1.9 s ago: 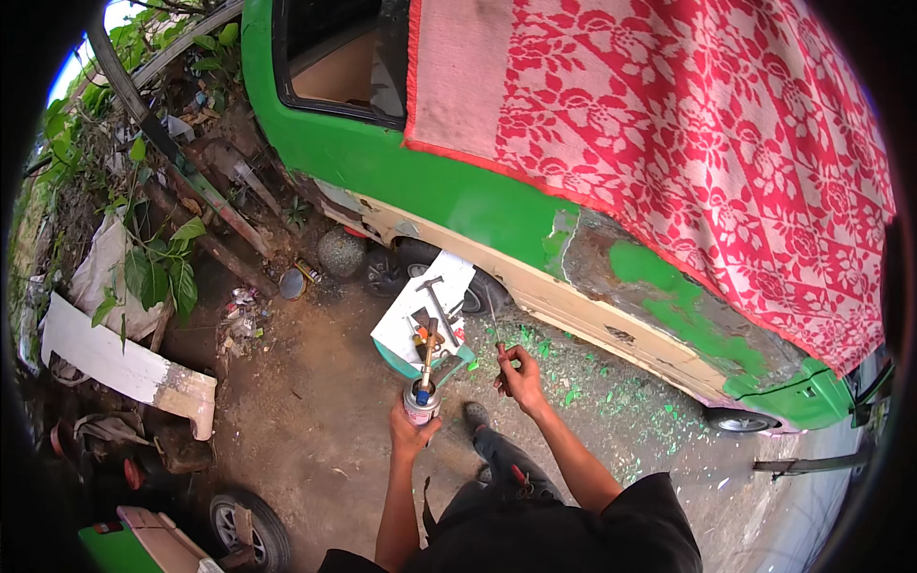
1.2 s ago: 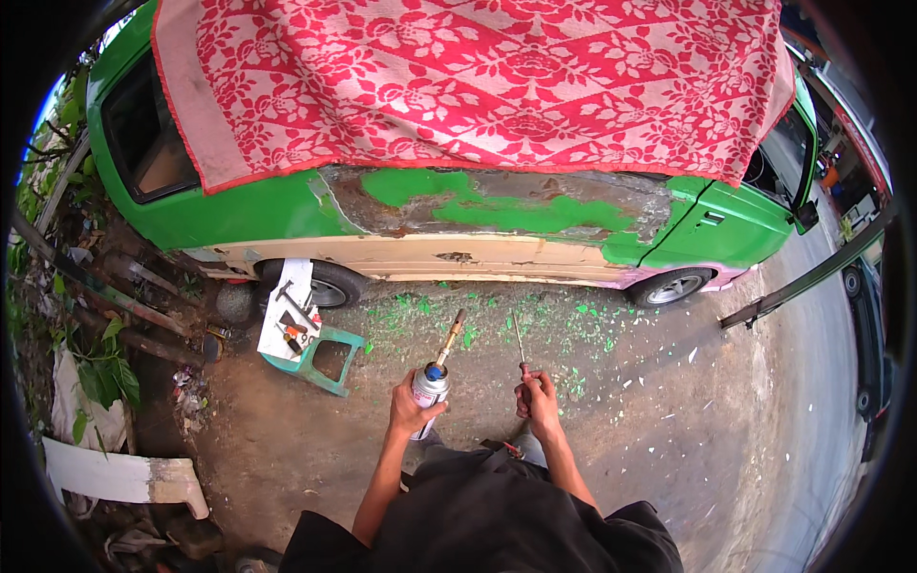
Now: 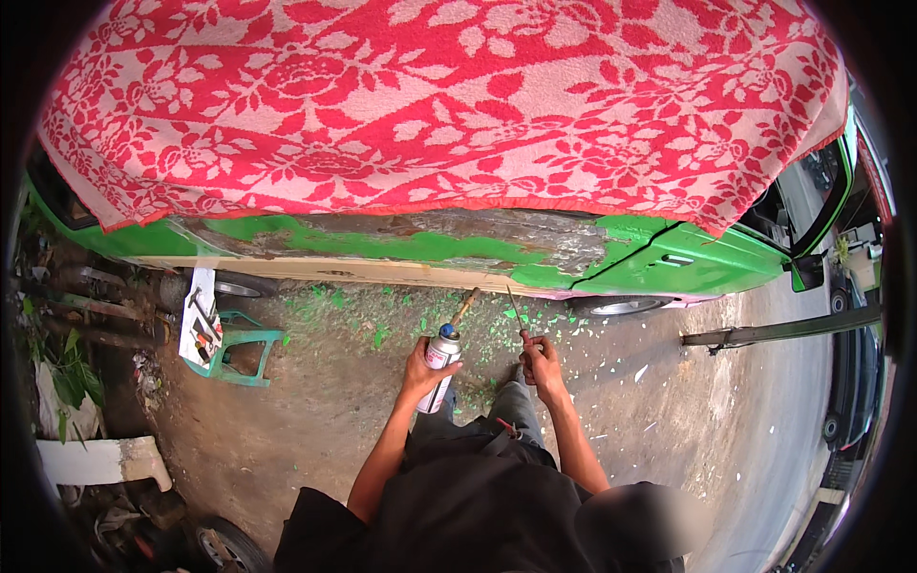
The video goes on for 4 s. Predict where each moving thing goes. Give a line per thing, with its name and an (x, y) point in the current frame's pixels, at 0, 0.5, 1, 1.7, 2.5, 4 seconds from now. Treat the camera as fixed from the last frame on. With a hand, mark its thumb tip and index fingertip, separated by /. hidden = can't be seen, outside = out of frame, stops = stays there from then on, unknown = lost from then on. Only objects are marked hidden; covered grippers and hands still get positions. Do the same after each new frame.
butane canister with brass torch nozzle: (440, 358) (477, 346) (491, 345) stops
red-handled screwdriver: (523, 331) (522, 295) (523, 291) (517, 288) stops
left hand: (459, 366)/(436, 345) (489, 340)/(475, 331) (498, 338)/(491, 331) stops
right hand: (526, 343)/(529, 346) (525, 299)/(532, 307) (523, 293)/(528, 300) (521, 293)/(527, 297) (519, 301)/(524, 303) (519, 300)/(522, 299)

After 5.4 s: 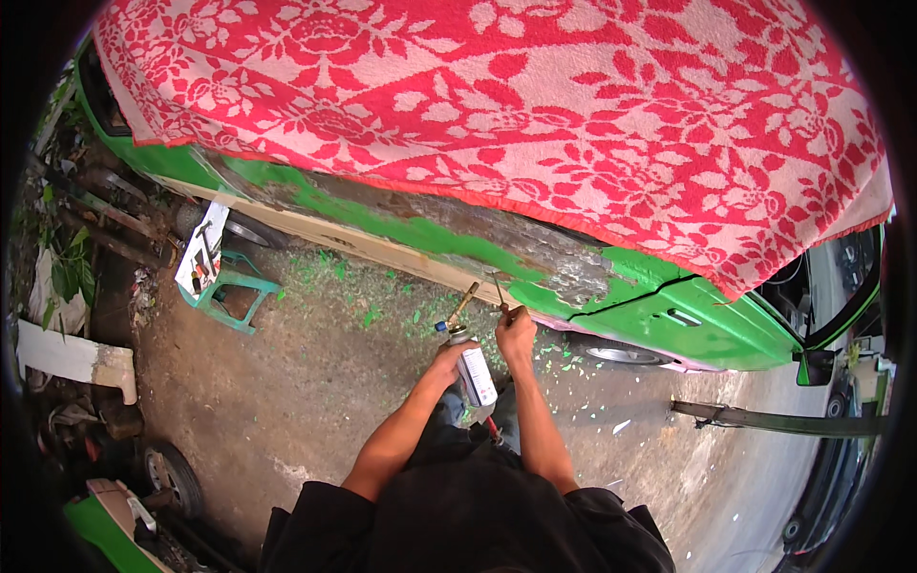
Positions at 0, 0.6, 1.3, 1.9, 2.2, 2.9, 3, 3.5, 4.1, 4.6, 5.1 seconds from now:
butane canister with brass torch nozzle: (468, 355) (467, 358) (472, 356) (472, 356) (474, 353) (488, 348) (487, 349) (489, 354) (498, 363) (538, 376) (573, 373)
red-handled screwdriver: (504, 307) (505, 308) (510, 307) (512, 308) (519, 308) (531, 310) (525, 309) (523, 309) (561, 325) (606, 341) (616, 337)
left hand: (477, 344)/(476, 342) (476, 346)/(476, 343) (481, 346)/(480, 342) (482, 344)/(481, 341) (486, 343)/(484, 340) (498, 341)/(496, 335) (498, 341)/(495, 335) (499, 347)/(496, 342) (509, 354)/(507, 348) (550, 368)/(545, 360) (584, 362)/(577, 354)
right hand: (505, 313)/(510, 315) (508, 313)/(512, 316) (514, 315)/(518, 315) (515, 317)/(520, 320) (521, 317)/(526, 320) (535, 320)/(539, 326) (530, 318)/(534, 324) (526, 314)/(532, 318) (564, 335)/(568, 339) (609, 349)/(611, 351) (621, 347)/(623, 351)

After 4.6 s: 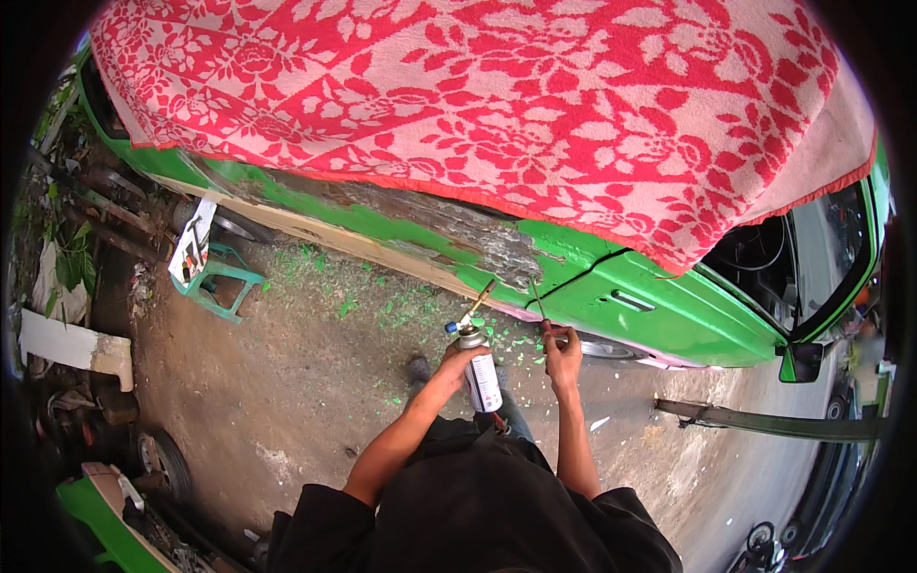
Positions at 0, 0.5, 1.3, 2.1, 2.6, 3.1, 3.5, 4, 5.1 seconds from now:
butane canister with brass torch nozzle: (477, 358) (511, 355) (511, 357) (512, 353) (507, 352) (504, 349) (506, 356) (502, 359) (495, 357)
red-handled screwdriver: (546, 324) (556, 320) (557, 316) (553, 311) (540, 305) (538, 306) (542, 313) (538, 313) (532, 310)
left hand: (488, 350)/(485, 343) (522, 345)/(516, 337) (521, 346)/(515, 339) (526, 343)/(513, 336) (519, 345)/(507, 338) (519, 338)/(504, 328) (518, 346)/(508, 337) (517, 351)/(504, 339) (509, 348)/(496, 337)
right hand: (549, 332)/(552, 335) (562, 330)/(565, 334) (561, 325)/(564, 328) (556, 320)/(552, 324) (548, 315)/(543, 320) (543, 320)/(540, 321) (546, 327)/(542, 328) (542, 323)/(541, 325) (535, 319)/(532, 321)

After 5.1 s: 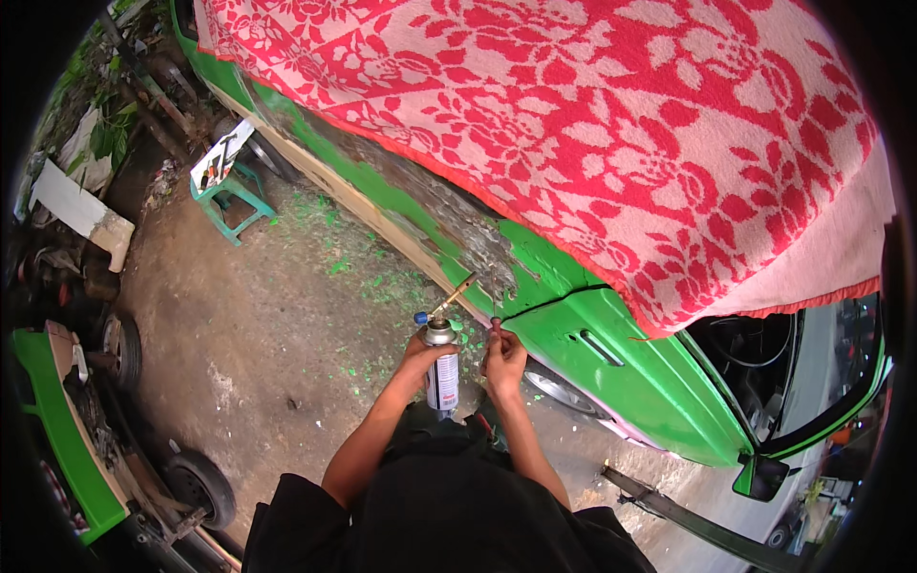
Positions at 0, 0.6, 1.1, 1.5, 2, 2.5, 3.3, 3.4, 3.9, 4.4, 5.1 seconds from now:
red-handled screwdriver: (494, 321) (497, 324) (514, 337) (506, 338) (515, 338) (515, 340) (512, 337) (502, 333) (506, 334) (501, 330) (511, 334)
right hand: (494, 331)/(491, 333) (495, 335)/(494, 336) (508, 345)/(506, 346) (501, 348)/(499, 352) (510, 350)/(509, 346) (510, 351)/(511, 350) (511, 349)/(510, 349) (502, 345)/(502, 344) (505, 346)/(505, 345) (502, 342)/(502, 341) (508, 348)/(509, 346)

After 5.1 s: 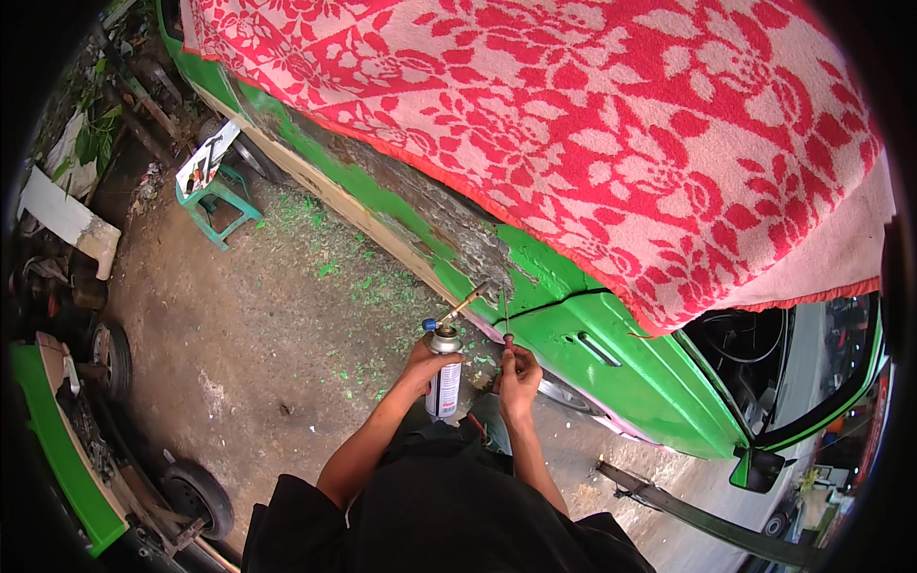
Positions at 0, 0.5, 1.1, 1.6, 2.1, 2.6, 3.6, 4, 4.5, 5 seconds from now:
butane canister with brass torch nozzle: (444, 361) (445, 360) (444, 358) (442, 357) (441, 358) (440, 358) (418, 348) (411, 341) (409, 350) (411, 342)
red-handled screwdriver: (509, 337) (513, 343) (507, 336) (509, 344) (500, 333) (488, 317) (481, 324) (489, 324) (483, 318) (474, 311)
left hand: (462, 357)/(455, 341) (464, 360)/(458, 343) (462, 358)/(455, 340) (462, 356)/(454, 339) (459, 355)/(449, 340) (455, 352)/(445, 338) (437, 348)/(430, 333) (433, 340)/(422, 323) stops
right hand: (507, 350)/(507, 349) (511, 359)/(509, 355) (505, 350)/(503, 347) (505, 355)/(506, 354) (497, 344)/(500, 346) (489, 327)/(491, 330) (478, 337)/(482, 339) (485, 334)/(487, 336) (480, 330)/(481, 331) (477, 327)/(478, 328)

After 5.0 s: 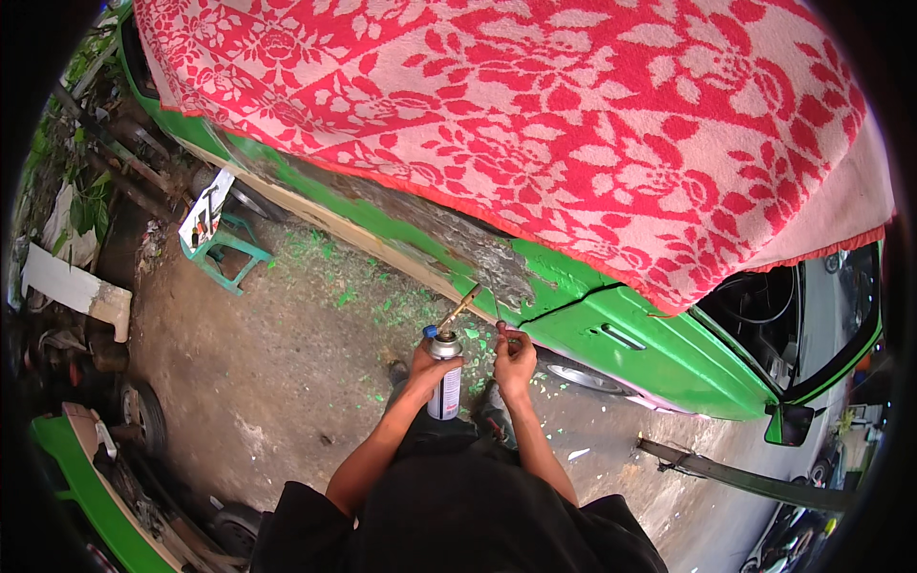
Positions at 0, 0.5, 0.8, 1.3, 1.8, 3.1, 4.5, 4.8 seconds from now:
butane canister with brass torch nozzle: (446, 362) (442, 360) (433, 360) (390, 358) (390, 379) (390, 375) (462, 362) (452, 362)
red-handled screwdriver: (500, 324) (504, 329) (514, 331) (431, 324) (440, 334) (453, 331) (511, 320) (501, 320)
left hand: (463, 362)/(453, 346) (461, 360)/(449, 342) (455, 360)/(440, 340) (412, 368)/(378, 351) (413, 377)/(387, 355) (416, 375)/(395, 349) (472, 353)/(465, 338) (463, 355)/(457, 340)
right hand: (506, 338)/(507, 339) (507, 344)/(509, 342) (514, 344)/(514, 343) (429, 347)/(435, 350) (425, 355)/(443, 354) (439, 351)/(450, 364) (512, 328)/(503, 327) (501, 325)/(495, 329)

